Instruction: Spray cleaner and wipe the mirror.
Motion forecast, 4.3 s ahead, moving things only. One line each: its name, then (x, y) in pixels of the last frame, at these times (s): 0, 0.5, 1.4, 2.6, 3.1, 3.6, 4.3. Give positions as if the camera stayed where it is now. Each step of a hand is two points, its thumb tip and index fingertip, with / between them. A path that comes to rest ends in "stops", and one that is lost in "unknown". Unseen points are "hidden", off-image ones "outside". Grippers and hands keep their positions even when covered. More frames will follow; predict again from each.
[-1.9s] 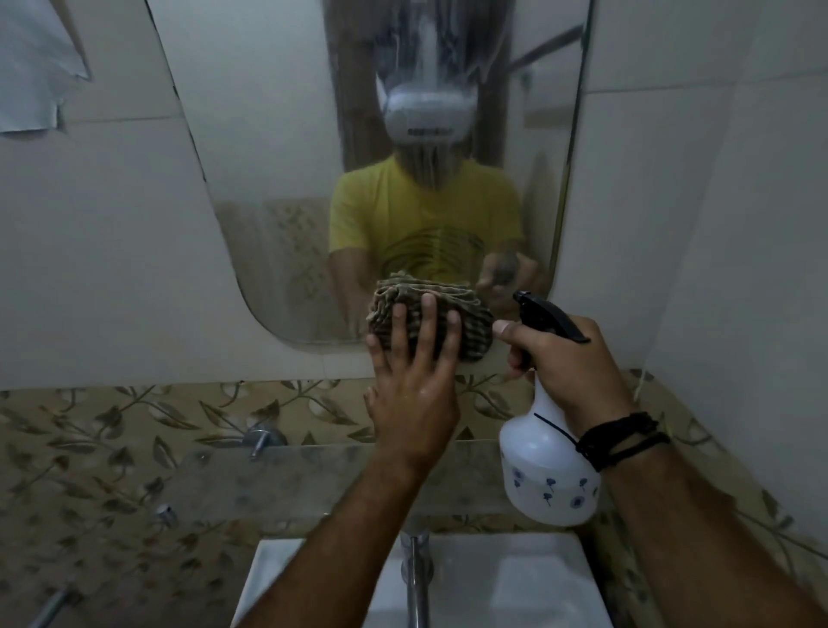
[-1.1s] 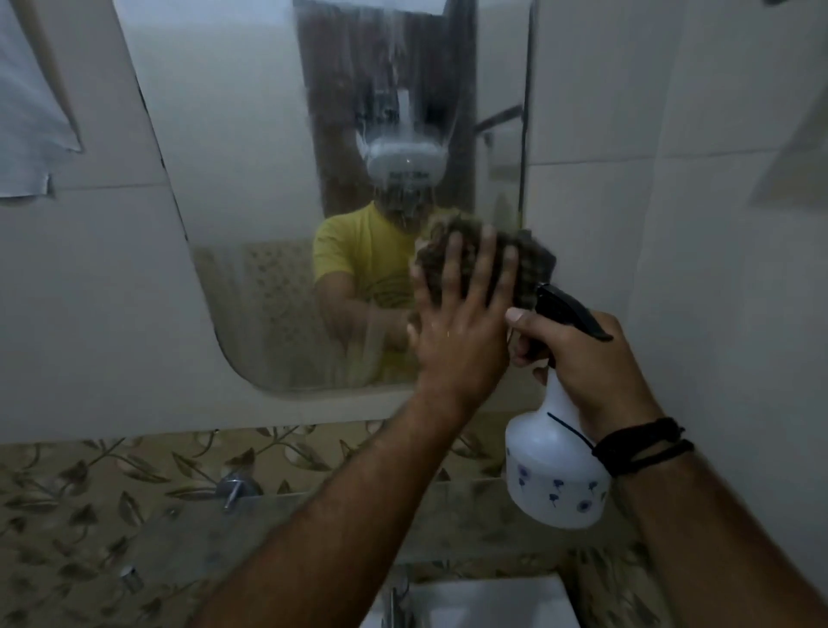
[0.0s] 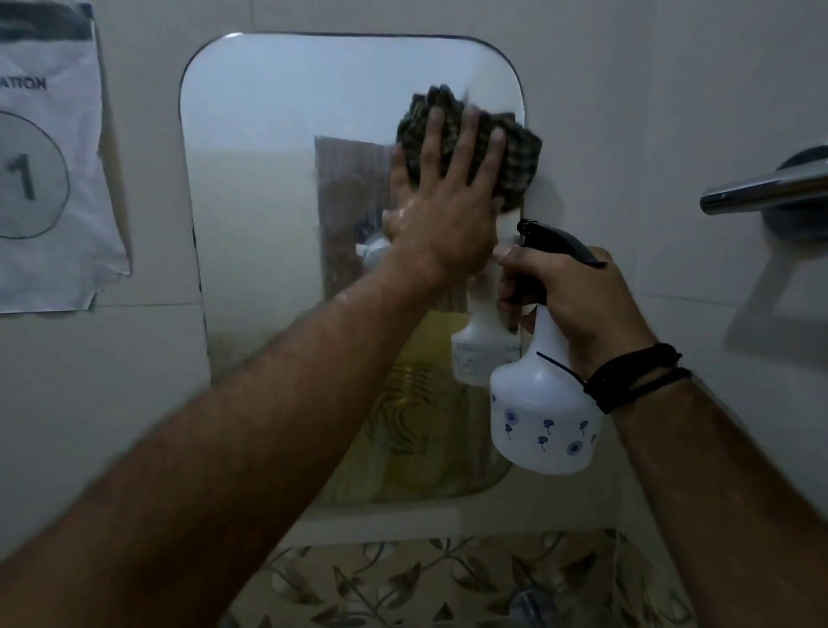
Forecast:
striped cleaning cloth: (468, 149) (476, 117) (489, 203) (369, 72) (188, 128) (402, 154) (428, 204)
white spray bottle with black trigger: (545, 378) (551, 381) (557, 417) (455, 354) (414, 315) (529, 335) (490, 382)
left hand: (498, 206)/(494, 125) (502, 179)/(505, 102) (500, 261)/(512, 185) (404, 122)/(388, 50) (240, 165)/(202, 104) (451, 210)/(428, 132) (460, 294)/(457, 208)
right hand: (502, 250)/(500, 268) (513, 260)/(516, 282) (517, 282)/(518, 308) (412, 228)/(414, 249) (352, 190)/(361, 212) (491, 195)/(492, 220) (432, 248)/(437, 249)

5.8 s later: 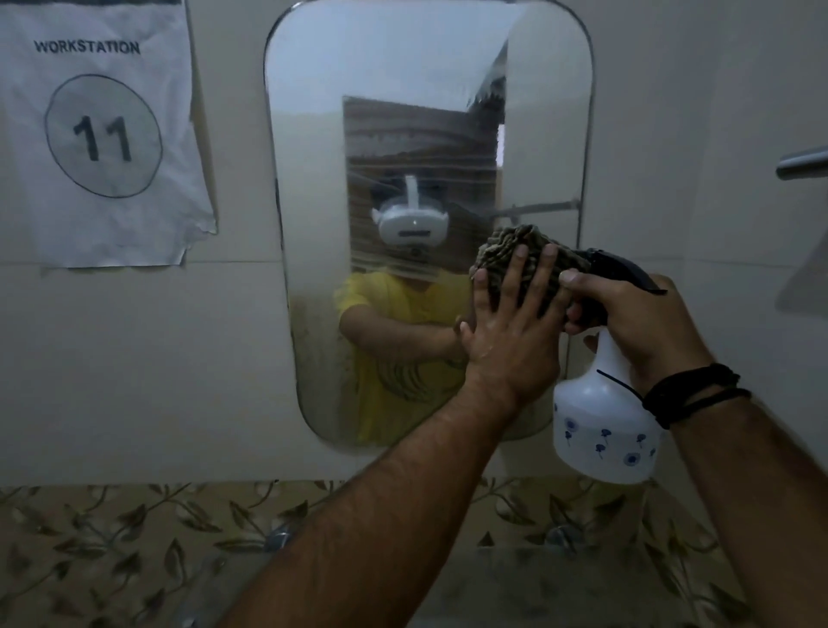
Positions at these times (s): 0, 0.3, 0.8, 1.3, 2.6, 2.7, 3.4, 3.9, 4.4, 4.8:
striped cleaning cloth: (524, 268) (458, 285) (337, 309) (491, 359) (414, 425) (446, 424) (576, 341) (592, 194) (579, 7) outside
white spray bottle with black trigger: (605, 392) (535, 402) (529, 460) (625, 513) (598, 550) (615, 554) (657, 528) (655, 461) (626, 374) (610, 273)
left hand: (553, 343)/(566, 268) (483, 348)/(489, 289) (381, 341)/(345, 295) (514, 419)/(513, 350) (440, 482)/(436, 421) (457, 480)/(469, 421) (561, 397)/(588, 367) (577, 246)/(596, 211) (585, 67)/(592, 20) (509, 40)/(498, 7)
right hand: (565, 273)/(561, 274) (500, 291)/(496, 300) (491, 344)/(488, 354) (559, 388)/(571, 412) (540, 417)/(544, 443) (555, 418)/(563, 447) (595, 382)/(594, 409) (592, 324)/(608, 365) (595, 234)/(597, 268) (588, 125)/(580, 164)

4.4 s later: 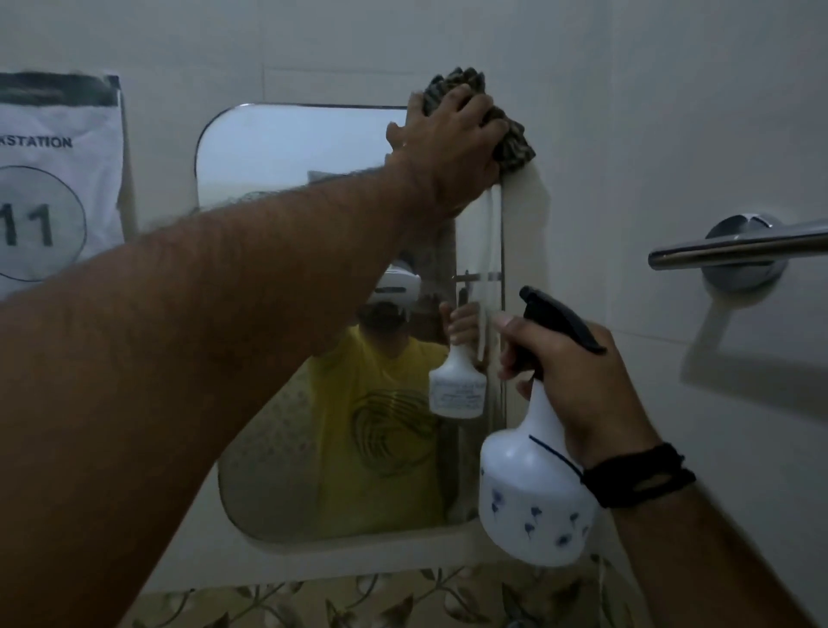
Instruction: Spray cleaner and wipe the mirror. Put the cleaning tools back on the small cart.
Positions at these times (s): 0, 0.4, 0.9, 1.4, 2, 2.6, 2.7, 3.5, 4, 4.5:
striped cleaning cloth: (481, 119) (411, 112) (228, 142) (233, 366) (256, 511) (392, 529) (402, 529) (421, 571) outside outside
white spray bottle with black trigger: (537, 460) (518, 354) (415, 389) (386, 457) (412, 559) (502, 601) (522, 610) outside outside outside
left hand: (491, 166)/(496, 129) (421, 144)/(412, 117) (223, 159)/(218, 135) (225, 396)/(211, 361) (259, 537)/(236, 522) (401, 538)/(392, 534) (413, 539)/(409, 531) (420, 584)/(432, 572) outside outside
right hand: (501, 317)/(503, 351) (484, 222)/(484, 253) (374, 255)/(374, 282) (346, 320)/(349, 346) (385, 417)/(377, 443) (476, 455)/(470, 486) (495, 462)/(488, 495) (470, 504)/(470, 527) (118, 597)/outside outside

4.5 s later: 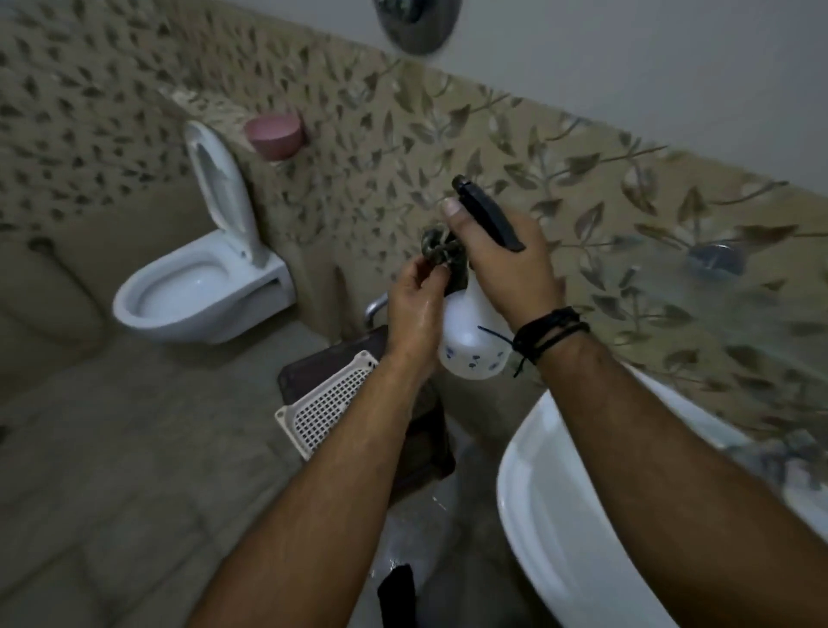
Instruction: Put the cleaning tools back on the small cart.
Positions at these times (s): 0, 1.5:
striped cleaning cloth: (444, 254) (329, 403)
white spray bottle with black trigger: (474, 308) (361, 374)
left hand: (445, 269)/(448, 259) (344, 411)/(345, 398)
right hand: (449, 207)/(465, 253) (347, 364)/(358, 348)

